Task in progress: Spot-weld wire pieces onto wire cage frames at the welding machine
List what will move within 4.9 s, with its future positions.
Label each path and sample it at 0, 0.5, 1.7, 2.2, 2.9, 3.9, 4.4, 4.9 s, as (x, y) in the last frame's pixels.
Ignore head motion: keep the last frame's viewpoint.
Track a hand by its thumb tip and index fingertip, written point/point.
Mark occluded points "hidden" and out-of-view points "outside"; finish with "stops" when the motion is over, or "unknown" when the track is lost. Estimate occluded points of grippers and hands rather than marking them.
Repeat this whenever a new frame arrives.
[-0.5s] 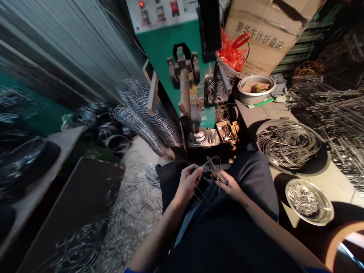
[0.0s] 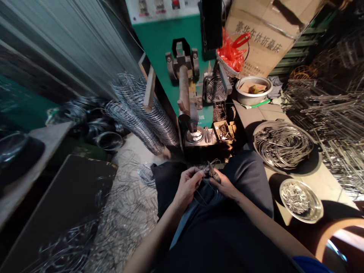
wire cage frame: (205, 186) (208, 190) (217, 183) (208, 189) (208, 182) (204, 178) (203, 170) (202, 169)
yellow-handled cutters: (213, 174) (220, 182) (262, 166) (267, 177) stops
left hand: (205, 171)/(203, 178) (208, 177)/(205, 186) (212, 172)/(210, 165) (196, 154)/(196, 155) (192, 155)/(194, 152) (185, 149)/(187, 153) (181, 141)/(184, 143) (180, 140)/(183, 142)
right hand: (210, 179)/(206, 170) (216, 187)/(214, 186) (259, 161)/(256, 160) (216, 161)/(214, 157) (212, 153)/(211, 151) (206, 145)/(205, 146) (204, 135)/(202, 137) (203, 134)/(201, 135)

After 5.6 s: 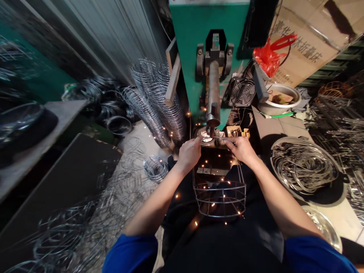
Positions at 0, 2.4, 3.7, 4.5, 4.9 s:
wire cage frame: (220, 180) (206, 161) (197, 147) (196, 145) (195, 141)
left hand: (198, 144)/(200, 146) (205, 177)/(193, 164) (199, 165)/(185, 155) (198, 162)/(185, 153) (197, 155)/(185, 146)
right hand: (225, 142)/(221, 142) (310, 207)/(303, 209) (216, 146)/(210, 145) (215, 144)/(209, 143) (217, 138)/(216, 140)

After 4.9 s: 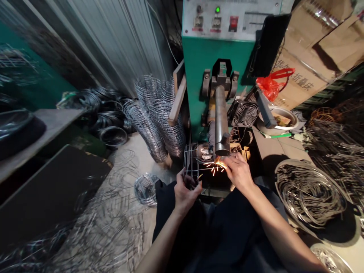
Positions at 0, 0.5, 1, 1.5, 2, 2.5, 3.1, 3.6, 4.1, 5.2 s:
wire cage frame: (199, 165) (213, 190) (230, 234) (207, 234) (208, 235) (210, 236) (207, 190) (200, 172) (198, 167) (199, 168)
small metal piece: hidden hidden hidden hidden hidden (234, 219) (230, 185) (221, 166) (221, 163) (223, 162)
left hand: (200, 182)/(187, 170) (197, 209)/(187, 193) (210, 224)/(208, 216) (196, 207)/(188, 191) unknown
right hand: (224, 163)/(222, 165) (287, 194)/(286, 191) (318, 266)/outside (319, 266)/outside (301, 235)/(294, 227) (242, 234)/(230, 225) (233, 197)/(225, 191) (224, 175)/(217, 172) (222, 170)/(214, 168) (224, 163)/(226, 166)

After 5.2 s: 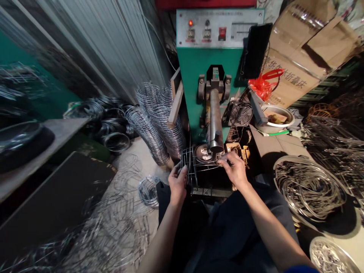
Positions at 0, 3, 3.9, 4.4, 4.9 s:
wire cage frame: (197, 165) (209, 196) (210, 185) (206, 180) (208, 173)
curved wire piece: hidden hidden (240, 177) (225, 181) (219, 172)
left hand: (186, 165)/(184, 162) (201, 203)/(201, 198) (206, 198)/(199, 181) (206, 193)/(196, 176) (211, 182)/(199, 168)
right hand: (220, 160)/(222, 163) (289, 191)/(290, 189) (251, 176)/(256, 186) (237, 177)/(247, 186) (229, 168)/(238, 175)

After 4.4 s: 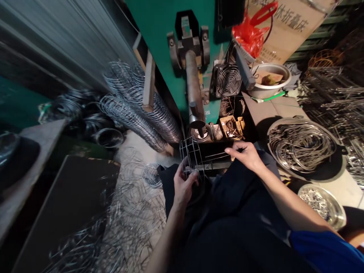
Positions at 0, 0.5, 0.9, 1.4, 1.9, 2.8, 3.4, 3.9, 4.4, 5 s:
wire cage frame: (196, 158) (198, 151) (197, 147) (198, 142) (199, 140) (197, 138) (203, 142) (197, 147) (201, 153) (201, 153)
curved wire piece: (215, 155) (209, 148) (209, 143) (211, 138) (211, 137) (216, 135) hidden hidden hidden hidden
curved wire piece: hidden hidden hidden hidden hidden hidden hidden (294, 145) (243, 131) (218, 144)
left hand: (197, 170)/(187, 156) (202, 159)/(189, 148) (201, 155)/(189, 144) (201, 149)/(191, 139) (201, 146)/(192, 137) (205, 146)/(196, 139) (210, 147)/(199, 143) (208, 157)/(192, 147) (208, 167)/(191, 154) (208, 169)/(191, 155)
right hand: (226, 149)/(238, 156) (218, 143)/(229, 148) (217, 139)/(228, 143) (218, 134)/(229, 139) (219, 132)/(230, 137) (239, 129)/(241, 128) (276, 153)/(279, 153) (297, 136)/(290, 136) (253, 129)/(253, 135) (232, 139)/(243, 147)

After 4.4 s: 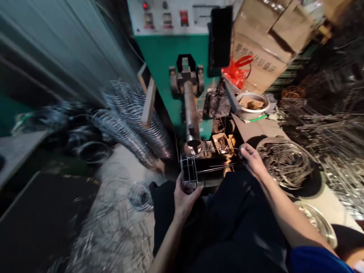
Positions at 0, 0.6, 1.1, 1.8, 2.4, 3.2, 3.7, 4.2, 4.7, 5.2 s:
wire cage frame: (195, 171) (195, 171) (194, 168) (195, 163) (195, 161) (198, 199) (196, 178) (195, 171) (196, 165) (196, 163)
curved wire piece: (233, 150) (211, 162) (208, 159) (208, 154) (208, 152) hidden hidden hidden hidden hidden
left hand: (201, 186)/(185, 172) (201, 187)/(184, 173) (201, 184)/(183, 170) (202, 178)/(184, 166) (201, 174)/(184, 163) (190, 228)/(183, 202) (183, 188)/(185, 180) (189, 181)/(186, 175) (192, 175)/(188, 169) (192, 172)/(188, 165)
right hand: (241, 149)/(241, 154) (223, 157)/(233, 165) (218, 155)/(230, 161) (218, 150)/(230, 156) (218, 148)/(225, 154) (223, 186)/(222, 182) (225, 167)/(227, 169) (215, 157)/(225, 161) (213, 152)/(225, 153) (212, 148)/(223, 150)

